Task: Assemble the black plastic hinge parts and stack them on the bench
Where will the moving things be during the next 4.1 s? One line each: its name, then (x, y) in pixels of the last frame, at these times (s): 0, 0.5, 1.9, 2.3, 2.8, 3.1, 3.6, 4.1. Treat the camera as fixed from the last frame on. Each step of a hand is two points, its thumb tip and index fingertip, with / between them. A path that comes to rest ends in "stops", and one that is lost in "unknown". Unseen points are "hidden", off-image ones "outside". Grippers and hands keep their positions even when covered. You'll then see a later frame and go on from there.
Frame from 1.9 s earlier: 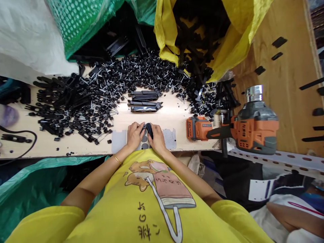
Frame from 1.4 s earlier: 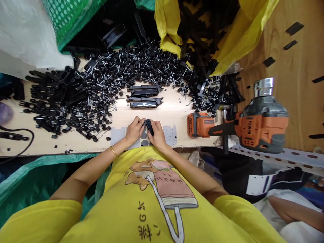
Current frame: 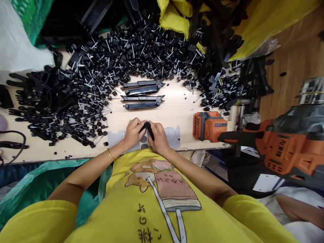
black plastic hinge assembly: (148, 128) (148, 128) (141, 126) (142, 126) (143, 126) (143, 126) (143, 126) (144, 128)
long narrow black plastic arm: hidden hidden (201, 26) (185, 84) (181, 115) (178, 112) (180, 109) (189, 111)
left hand: (145, 127)/(147, 122) (145, 127)/(147, 121) (131, 124)/(132, 115) (132, 124)/(132, 115) (132, 123)/(132, 115) (132, 124)/(132, 115) (132, 124)/(132, 115) (135, 130)/(133, 117)
right hand: (150, 134)/(148, 121) (150, 134)/(147, 121) (194, 47)/(202, 32) (191, 104)/(190, 95) (181, 130)/(182, 118) (179, 129)/(180, 118) (176, 123)/(181, 117) (178, 123)/(177, 125)

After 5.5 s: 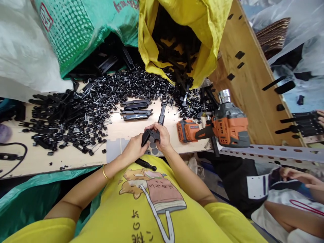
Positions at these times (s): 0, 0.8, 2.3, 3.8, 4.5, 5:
black plastic hinge assembly: (145, 138) (150, 140) (143, 132) (144, 132) (146, 133) (146, 134)
long narrow black plastic arm: (161, 117) (170, 122) (160, 132) (162, 131) (162, 132) (162, 134)
left hand: (147, 144)/(146, 140) (147, 146)/(147, 141) (140, 134)/(144, 128) (142, 134)/(145, 128) (142, 135)/(145, 129) (143, 137)/(146, 131)
right hand: (155, 122)/(149, 129) (161, 126)/(154, 133) (158, 136)/(159, 135) (149, 137)/(148, 129) (149, 139)/(148, 129) (148, 141)/(148, 131)

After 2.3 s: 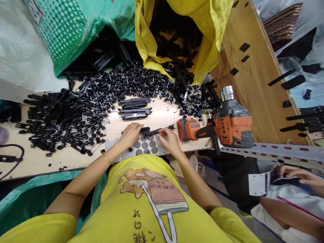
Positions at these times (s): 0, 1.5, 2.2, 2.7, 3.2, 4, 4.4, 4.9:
right hand: (157, 135)/(158, 134) (148, 136)/(147, 128) (148, 138)/(148, 128) (147, 141)/(147, 130) (146, 141)/(148, 131) (146, 140)/(147, 130) (147, 140)/(147, 130) (167, 103)/(165, 97)

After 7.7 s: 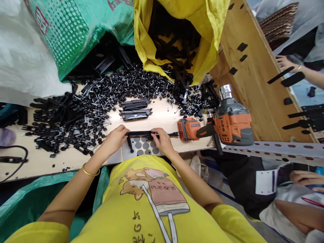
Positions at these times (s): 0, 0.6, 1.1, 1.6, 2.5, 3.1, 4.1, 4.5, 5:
black plastic hinge assembly: (138, 134) (139, 133) (139, 132) (138, 133) (135, 133) (135, 132) (144, 137) (144, 138) (142, 144)
long narrow black plastic arm: (164, 136) (163, 135) (164, 136) (163, 137) (163, 139) (163, 139) (165, 128) (156, 114) (160, 116)
left hand: (126, 135)/(130, 134) (129, 133)/(129, 132) (130, 135)/(128, 129) (131, 138)/(125, 128) (130, 141)/(124, 130) (130, 141)/(125, 130) (145, 141)/(143, 136) (151, 143)/(148, 143) (141, 132)/(148, 141)
right hand: (153, 135)/(151, 133) (153, 139)/(151, 131) (153, 138)/(151, 130) (153, 141)/(154, 129) (137, 136)/(127, 130) (136, 136)/(127, 129) (160, 126)/(156, 130) (151, 113)/(151, 124) (153, 118)/(150, 128)

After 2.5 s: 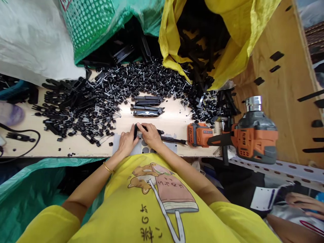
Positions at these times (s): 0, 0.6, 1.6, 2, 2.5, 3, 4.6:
black plastic hinge assembly: (143, 129) (143, 128) (154, 135) (155, 136) (152, 142) (153, 141) (158, 133)
long narrow black plastic arm: (171, 140) (171, 140) (177, 129) (172, 113) (177, 116) (181, 115) (183, 111)
left hand: (136, 136)/(132, 124) (137, 136)/(133, 124) (154, 139)/(152, 134) (161, 142)/(156, 141) (154, 130)/(158, 140) (154, 131)/(159, 136) unknown
right hand: (145, 132)/(136, 125) (143, 132)/(135, 124) (173, 126)/(167, 129) (168, 112)/(164, 123) (169, 117)/(163, 127) (169, 116)/(162, 129) (177, 108)/(168, 118)

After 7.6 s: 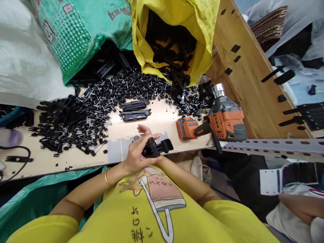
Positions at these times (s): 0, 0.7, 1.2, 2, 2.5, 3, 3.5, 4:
black plastic hinge assembly: (154, 148) (138, 127) (137, 121) (133, 122) stops
short black plastic hinge piece: hidden hidden hidden (69, 100) (102, 120) (121, 130) (124, 138) (125, 133)
wide black plastic channel piece: hidden hidden (122, 63) (122, 63) (121, 62) (131, 62) (140, 62) (144, 94)
left hand: (161, 159)/(157, 137) (148, 133)/(144, 114) (146, 125)/(142, 108) (73, 104)/(68, 98) (106, 119)/(104, 118) (125, 129)/(126, 130) (129, 137)/(129, 138) (128, 133)/(129, 135)

